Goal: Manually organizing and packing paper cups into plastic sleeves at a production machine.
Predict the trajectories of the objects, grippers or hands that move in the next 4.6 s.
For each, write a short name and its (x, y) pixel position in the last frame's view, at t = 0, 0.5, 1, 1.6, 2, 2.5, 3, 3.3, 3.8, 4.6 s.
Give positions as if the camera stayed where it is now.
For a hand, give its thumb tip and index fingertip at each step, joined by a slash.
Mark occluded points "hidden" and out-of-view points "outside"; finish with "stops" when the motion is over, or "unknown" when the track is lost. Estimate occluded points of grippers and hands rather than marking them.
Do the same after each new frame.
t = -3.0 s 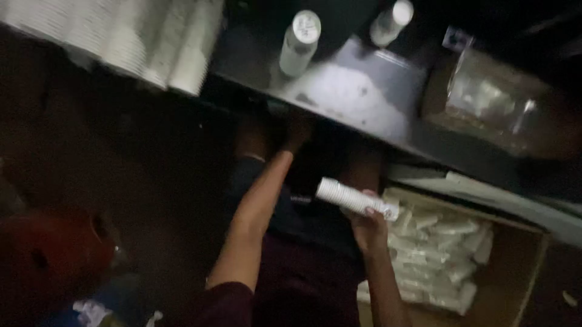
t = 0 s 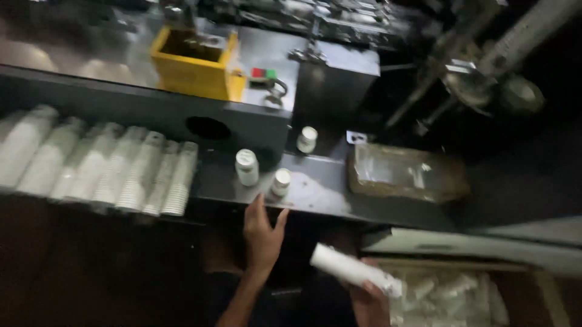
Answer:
sleeved stack of paper cups: hidden (319, 263) (327, 256) (332, 224) (336, 199) (315, 189) (329, 173) (326, 179) (310, 186) (317, 184)
left hand: (291, 214)/(270, 192) (288, 239)/(294, 224) (311, 284)/(319, 247) (327, 238)/(319, 211) (317, 238)/(293, 196) (303, 229)/(286, 200) (308, 184)/(323, 166) (311, 186)/(319, 173) (301, 237)/(299, 229) (308, 238)/(306, 229)

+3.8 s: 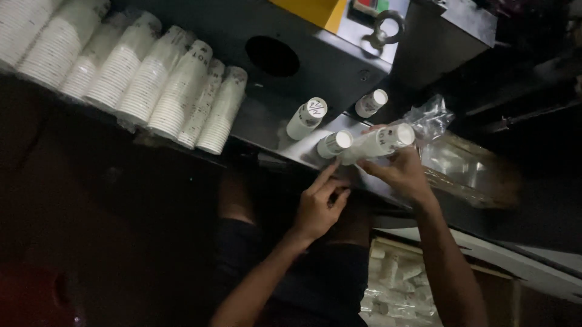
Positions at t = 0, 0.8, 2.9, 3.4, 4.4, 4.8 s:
sleeved stack of paper cups: (223, 110) (223, 110) (223, 84) (280, 225) (299, 294) (337, 258)
left hand: (347, 194)/(346, 185) (353, 197)/(352, 187) (222, 118)/(208, 123) (233, 217)/(226, 215) (305, 288)/(304, 238) (304, 251)/(308, 222)

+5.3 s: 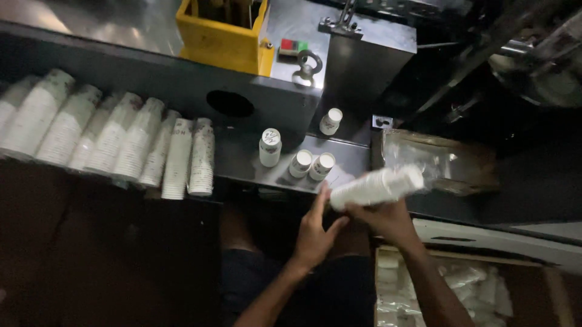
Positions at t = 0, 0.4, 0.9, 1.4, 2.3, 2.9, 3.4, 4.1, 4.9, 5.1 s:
sleeved stack of paper cups: (377, 187) (356, 167) (358, 170) (399, 196) (363, 292) (360, 298) (359, 284) hidden hidden hidden
short stack of paper cups: hidden hidden hidden (337, 175) (337, 175) (337, 175) (337, 175) (344, 174) (328, 161) (332, 154)
left hand: (346, 219)/(324, 184) (338, 220)/(333, 209) (346, 220)/(342, 209) (342, 234)/(326, 201) (343, 260)/(345, 255) (343, 273)/(356, 288) (360, 289)/(355, 284) (306, 246)/(306, 241) (285, 228)/(279, 215) (307, 240)/(302, 226)
right hand: (348, 207)/(357, 180) (336, 191)/(337, 173) (342, 192)/(342, 177) (359, 220)/(365, 194) (354, 267)/(353, 238) (346, 263)/(348, 251) (344, 294)/(349, 271) (333, 184)/(349, 164) (321, 179)/(324, 156) (360, 173)/(362, 152)

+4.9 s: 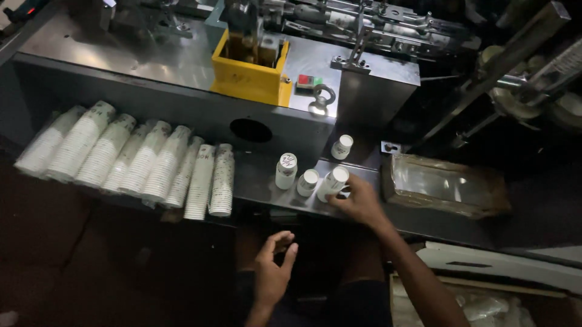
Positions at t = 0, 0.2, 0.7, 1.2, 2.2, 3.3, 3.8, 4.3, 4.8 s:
sleeved stack of speckled paper cups: (222, 180) (222, 180) (222, 180) (222, 180) (222, 180) (222, 180) (222, 180) (224, 168) (265, 263)
short stack of paper cups: (327, 191) (327, 191) (327, 191) (327, 191) (327, 191) (366, 258) hidden hidden hidden
short stack of paper cups: (336, 180) (339, 173) (339, 173) (339, 173) (339, 173) (375, 282) hidden hidden hidden
clear plastic sleeve: hidden hidden (431, 167) (364, 208) (370, 237) (369, 262) hidden hidden hidden
left hand: (295, 245)/(290, 232) (317, 257)/(312, 244) (431, 173)/(412, 142) (330, 203)/(333, 214) (337, 201)/(342, 203) (348, 225)/(351, 224) (268, 230)/(255, 223) (224, 193)/(212, 197) (243, 269)/(229, 250)
right hand: (329, 198)/(332, 176) (366, 192)/(368, 173) (458, 174)/(448, 171) (438, 181)/(439, 170) (369, 192)/(358, 196) (344, 215)/(333, 215) (384, 273)/(380, 256) (320, 271)/(314, 251) (293, 299)/(297, 244)

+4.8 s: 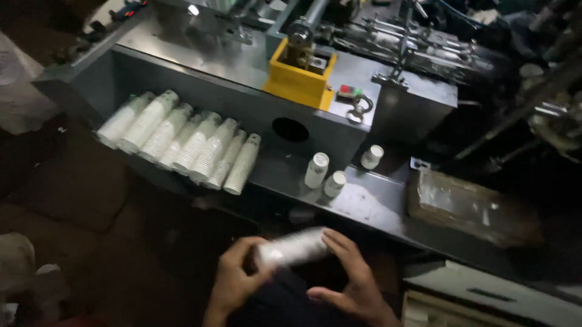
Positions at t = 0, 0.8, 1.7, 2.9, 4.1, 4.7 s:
sleeved stack of speckled paper cups: (291, 250) outside (372, 185) (361, 186) (386, 178) (381, 295)
left hand: (268, 254)/(257, 235) (353, 321)/(364, 293) (354, 230)/(347, 214) (355, 231)/(351, 222) (347, 223)/(339, 211) (357, 258)/(363, 273)
right hand: (311, 290)/(323, 238) outside (359, 204)/(360, 189) (350, 205)/(351, 193) (365, 193)/(367, 176) (381, 269)/(374, 252)

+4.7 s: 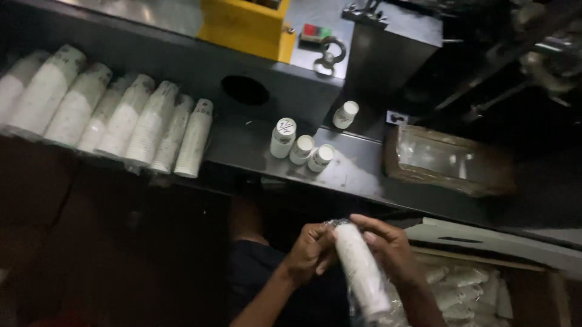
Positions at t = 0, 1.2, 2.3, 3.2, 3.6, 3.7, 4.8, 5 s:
sleeved stack of HOT-printed paper cups: (194, 138) (193, 131) (335, 291) (361, 279) (371, 202) (372, 191) (353, 158) (351, 159)
left hand: (335, 233)/(342, 247) (203, 162)/(182, 166) (329, 293)/(331, 279) (327, 276)/(330, 251) (345, 222)/(333, 192) (344, 214)/(331, 182) (342, 210)/(335, 198) (341, 210)/(333, 198)

